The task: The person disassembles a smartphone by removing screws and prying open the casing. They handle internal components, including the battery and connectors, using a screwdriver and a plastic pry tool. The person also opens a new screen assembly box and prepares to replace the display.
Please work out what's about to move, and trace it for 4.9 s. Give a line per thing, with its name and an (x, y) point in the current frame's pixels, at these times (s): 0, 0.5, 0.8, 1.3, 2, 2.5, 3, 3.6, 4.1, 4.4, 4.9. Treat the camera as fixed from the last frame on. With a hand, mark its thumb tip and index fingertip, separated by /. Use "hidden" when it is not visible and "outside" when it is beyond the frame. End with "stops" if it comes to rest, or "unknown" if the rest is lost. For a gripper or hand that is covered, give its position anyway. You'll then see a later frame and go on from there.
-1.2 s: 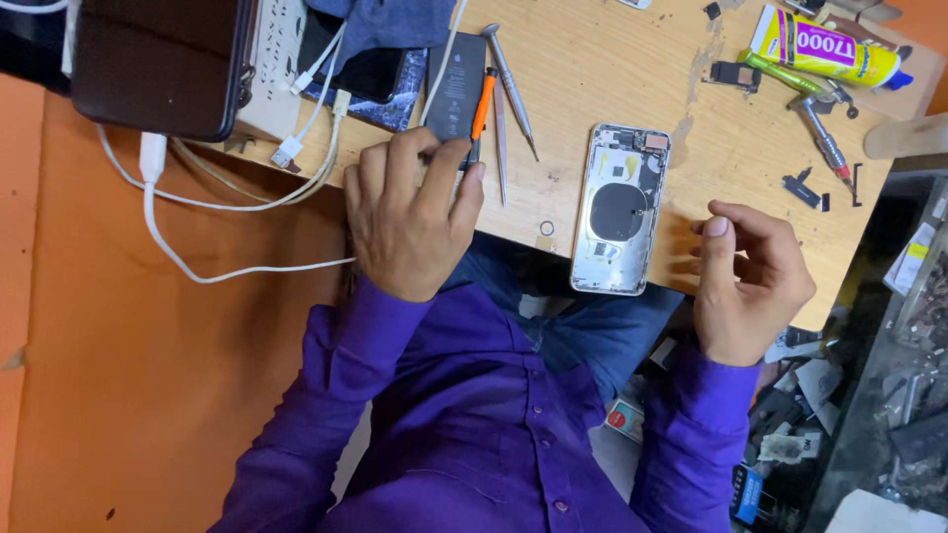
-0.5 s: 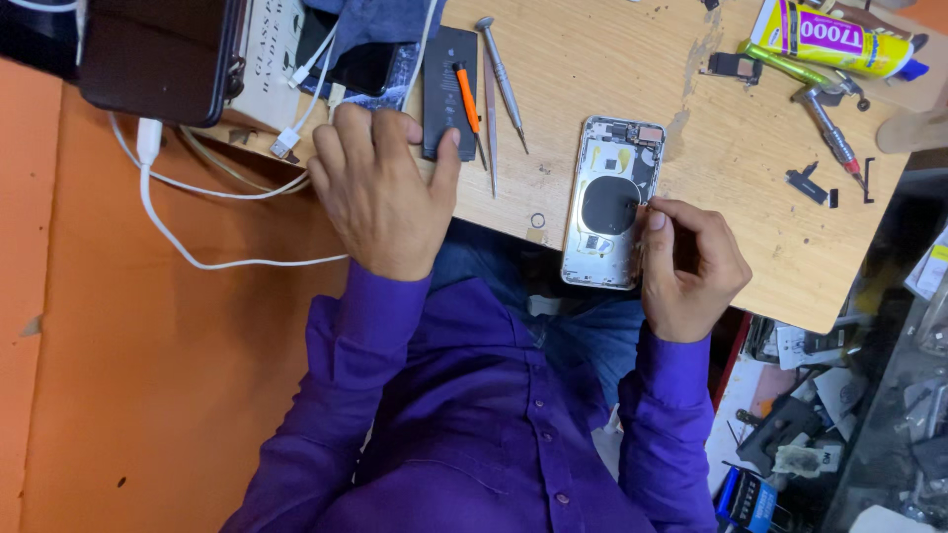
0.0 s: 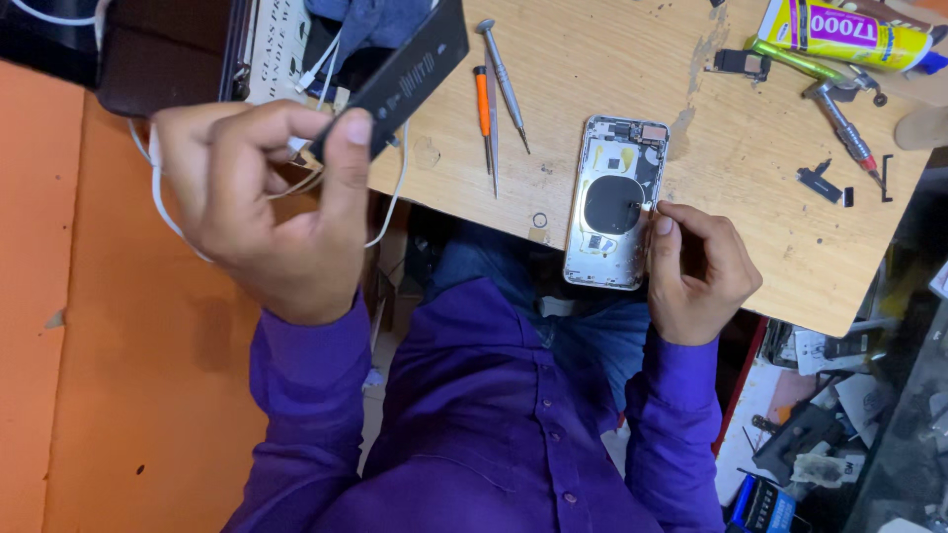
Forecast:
black phone battery: (397, 81) (380, 31) (362, 6) stops
silver phone back housing: (616, 203) (616, 203) (616, 203) (616, 203) (616, 203) (561, 159) (548, 162) (595, 176) (591, 160) (594, 164) (619, 176)
left hand: (367, 113)/(326, 130) (404, 94)/(384, 73) (435, 151)/(437, 134) (529, 133)/(527, 124) (544, 159)/(538, 159) (446, 89)/(441, 100) (451, 100)/(447, 108) (510, 103)/(504, 103) (517, 107)/(511, 99) (511, 103)/(504, 102) (508, 101)/(506, 101)
right hand: (668, 214)/(670, 208) (668, 218)/(672, 211) (680, 216)/(684, 208) (706, 217)/(711, 212) (715, 219)/(719, 217) (526, 255)/(559, 179) (556, 265)/(549, 201) (607, 237)/(608, 190) (561, 209)/(619, 115) (568, 205)/(607, 104) (591, 212)/(643, 118)

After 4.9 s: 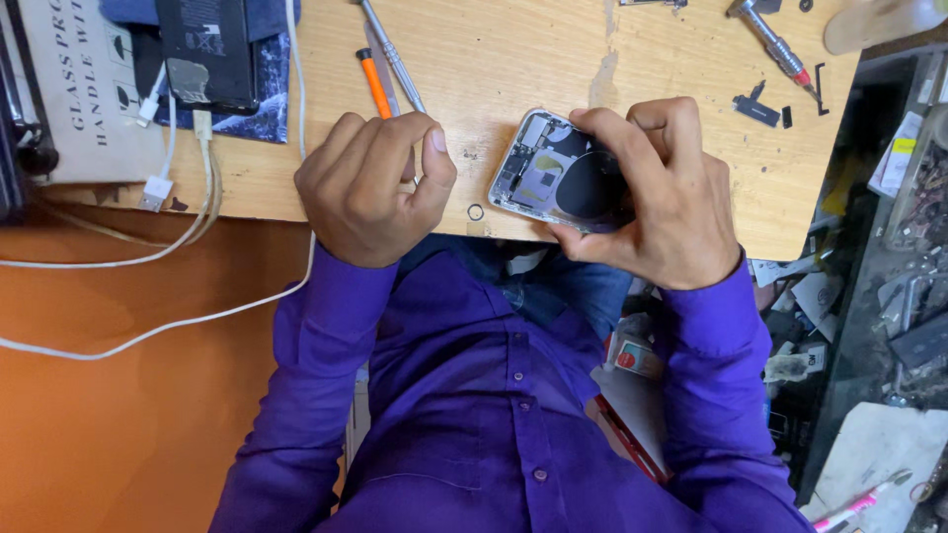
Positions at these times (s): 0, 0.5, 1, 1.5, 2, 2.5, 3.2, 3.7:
silver phone back housing: (575, 179) (573, 176) (563, 178) (551, 182) (561, 208) (595, 238) stops
left hand: (431, 128)/(428, 131) (437, 131)/(434, 132) (484, 145)/(474, 125) (519, 133)/(498, 125) (541, 172)/(518, 147) (733, 521)/(772, 399) (670, 385)/(711, 371) outside
right hand: (553, 225)/(586, 118) (552, 223)/(582, 117) (544, 229)/(565, 116) (529, 232)/(564, 132) (558, 254)/(602, 164) (705, 525)/(750, 379) (741, 489)/(868, 512) (693, 300)/(704, 285)

